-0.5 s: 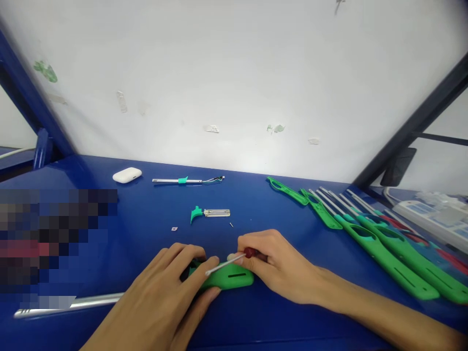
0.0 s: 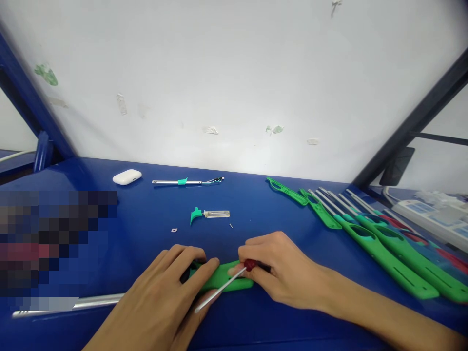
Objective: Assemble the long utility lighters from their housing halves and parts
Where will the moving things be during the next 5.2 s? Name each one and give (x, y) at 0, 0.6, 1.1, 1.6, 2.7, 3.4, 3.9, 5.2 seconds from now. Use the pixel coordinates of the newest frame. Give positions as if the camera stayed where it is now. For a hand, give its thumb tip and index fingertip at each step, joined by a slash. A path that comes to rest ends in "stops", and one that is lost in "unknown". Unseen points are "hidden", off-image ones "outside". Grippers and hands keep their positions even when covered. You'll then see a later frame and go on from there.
red-handled screwdriver: (246, 267) (245, 256) (251, 253) (291, 213) (273, 238) (258, 244) (262, 239) (265, 245)
right hand: (244, 266)/(261, 274) (234, 259)/(262, 269) (229, 273)/(261, 268) (294, 196)/(290, 213) (264, 229)/(265, 227) (261, 240)/(248, 229) (267, 228)/(246, 217) (262, 241)/(258, 233)

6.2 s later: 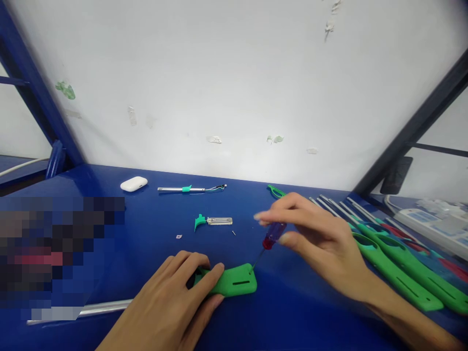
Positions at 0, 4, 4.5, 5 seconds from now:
assembled green utility lighter: (222, 284) (418, 263) hidden hidden
red-handled screwdriver: (268, 244) (282, 247) stops
right hand: (273, 231)/(258, 223) (400, 250)/(394, 246) (306, 219)/(304, 203) (289, 209)/(286, 198)

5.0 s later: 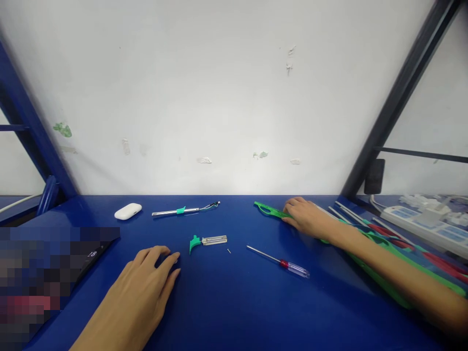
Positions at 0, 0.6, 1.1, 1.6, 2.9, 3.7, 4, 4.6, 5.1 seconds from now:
green lighter housing half: (273, 212) (242, 269) (238, 287) (235, 289) (227, 293) (227, 294) (233, 290) (238, 286) (238, 286)
metal nozzle tube with wires: (186, 211) (186, 211) (186, 211) (190, 210) (189, 288) stops
left hand: (172, 266)/(179, 258) (199, 287)/(207, 252) (189, 283)/(204, 281) (182, 269)/(199, 263) (178, 284)/(193, 289) (179, 289)/(191, 292) (179, 287)/(190, 295) (181, 286)/(191, 292) (182, 284)/(191, 294)
right hand: (283, 221)/(279, 209) (256, 277)/(256, 261) (239, 247)/(239, 244) (200, 218)/(196, 208) (222, 281)/(208, 288) (225, 286)/(210, 282) (233, 280)/(226, 281) (230, 264)/(229, 274) (236, 285)/(237, 288)

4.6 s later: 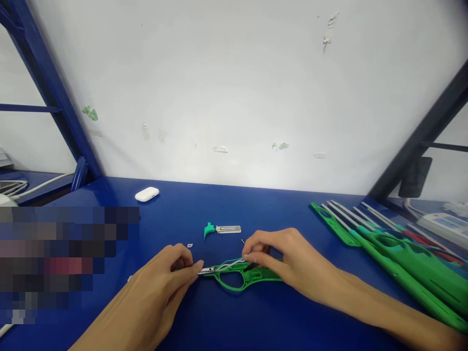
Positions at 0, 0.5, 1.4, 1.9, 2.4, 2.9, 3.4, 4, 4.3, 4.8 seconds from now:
left hand: (196, 268)/(204, 274) (197, 266)/(205, 276) (192, 254)/(197, 245) (184, 239)/(188, 235) unknown
right hand: (245, 253)/(244, 263) (251, 274)/(251, 277) (258, 243)/(262, 253) (320, 210)/(320, 204) (278, 220)/(277, 216) (250, 261)/(254, 260) (250, 249)/(246, 250) (234, 234)/(225, 230) (238, 258)/(248, 260) (247, 282)/(258, 283)

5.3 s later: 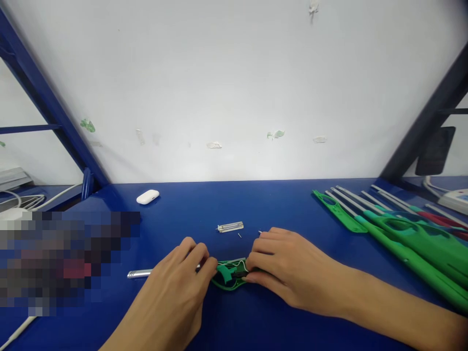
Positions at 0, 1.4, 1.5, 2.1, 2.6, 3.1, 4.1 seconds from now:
green lighter housing half: (240, 277) (242, 280) (242, 280) (244, 280) (244, 281) (246, 282) (251, 285)
metal nozzle tube with wires: (197, 267) (200, 272) (200, 271) (204, 268) (204, 267) (205, 269) (181, 261)
teal plastic trigger: (225, 273) (234, 275) stops
left hand: (188, 279)/(209, 286) (202, 269)/(230, 269) (200, 268)/(230, 270) (211, 266)/(232, 269) (211, 266)/(233, 268) (206, 269)/(231, 266) (207, 267)/(234, 269)
right hand: (246, 276)/(254, 279) (247, 279)/(254, 283) (247, 279)/(253, 283) (246, 280)/(254, 283) (247, 274)/(253, 280) (241, 267)/(247, 277) (260, 267)/(258, 281)

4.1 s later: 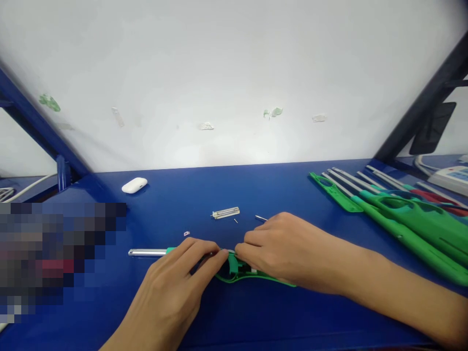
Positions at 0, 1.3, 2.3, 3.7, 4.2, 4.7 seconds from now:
metal nozzle tube with wires: (172, 253) (176, 252) (191, 259) stops
clear fuel tank: (226, 213) (226, 213) (226, 213) (229, 233) (230, 234) (227, 240)
small white lever clip: (186, 233) (186, 233) (188, 234) (208, 228) (208, 229) (207, 232)
left hand: (201, 257)/(230, 257) (211, 279)/(237, 275) (181, 227)/(188, 229) (193, 232)/(205, 235) (189, 231)/(187, 251) (187, 234)/(179, 266)
right hand: (256, 251)/(255, 265) (250, 282)/(267, 274) (256, 219)/(225, 210) (232, 243)/(218, 232) (233, 245)/(219, 234) (232, 252)/(216, 240)

